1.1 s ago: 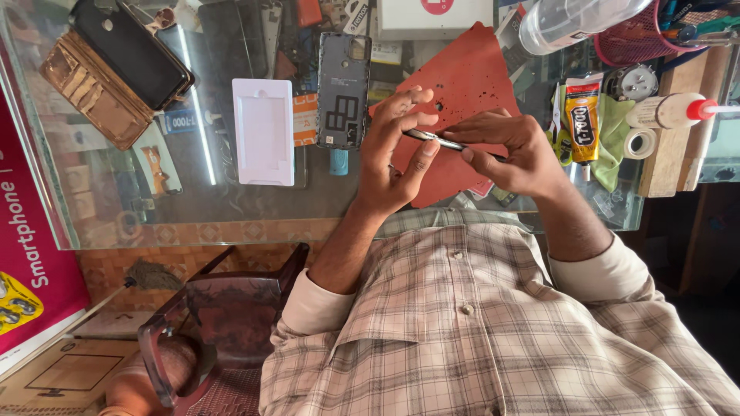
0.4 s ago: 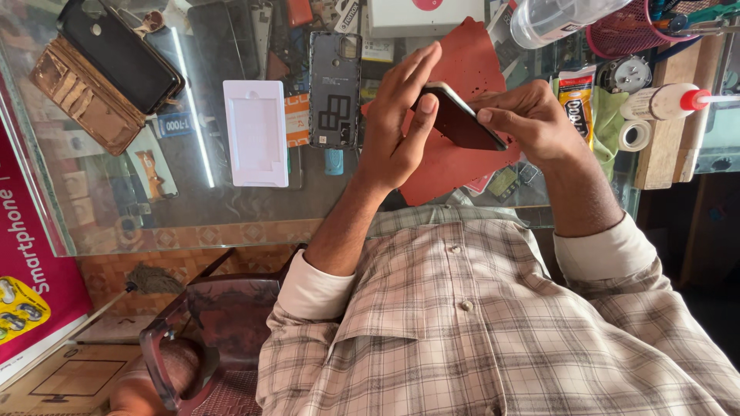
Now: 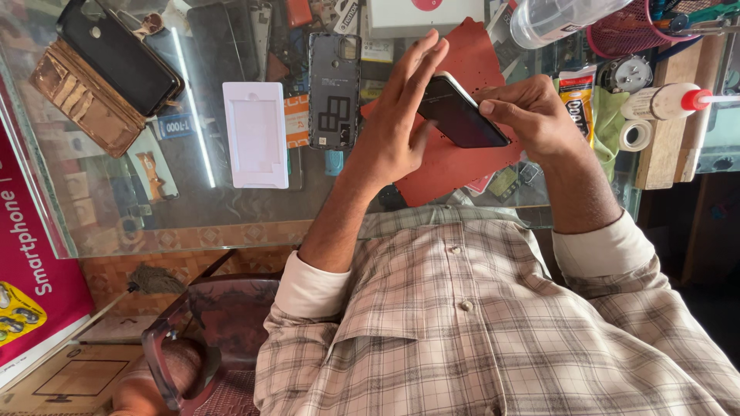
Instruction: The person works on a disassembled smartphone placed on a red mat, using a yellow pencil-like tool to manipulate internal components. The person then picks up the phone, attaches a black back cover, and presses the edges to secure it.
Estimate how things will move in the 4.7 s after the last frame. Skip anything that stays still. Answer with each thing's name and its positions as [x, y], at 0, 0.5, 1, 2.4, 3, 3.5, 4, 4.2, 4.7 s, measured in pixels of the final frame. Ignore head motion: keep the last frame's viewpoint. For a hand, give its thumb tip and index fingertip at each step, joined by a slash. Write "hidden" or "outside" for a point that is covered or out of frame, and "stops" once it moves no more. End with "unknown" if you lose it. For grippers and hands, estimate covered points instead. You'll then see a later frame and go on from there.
smartphone: [460, 113] [461, 113] [431, 124] [440, 136] [441, 136] [440, 136] [446, 139] [441, 137] [439, 130]
phone back cover, black inside and rainbow outside: [334, 91] [334, 91] [334, 91] [432, 134] [434, 132] [434, 132] [443, 133] [440, 132] [442, 122]
left hand: [429, 127]/[443, 47] [408, 142]/[432, 61] [374, 96]/[351, 58] [404, 150]/[391, 100] [402, 158]/[406, 123] [398, 159]/[401, 126] [382, 151]/[380, 139] [401, 144]/[404, 120] [416, 134]/[434, 114]
right hand: [485, 109]/[471, 109] [484, 121]/[468, 103] [448, 138]/[452, 128] [462, 170]/[450, 128] [469, 165]/[451, 132] [472, 166]/[448, 134] [461, 169]/[445, 135] [460, 174]/[446, 132] [477, 135]/[453, 119]

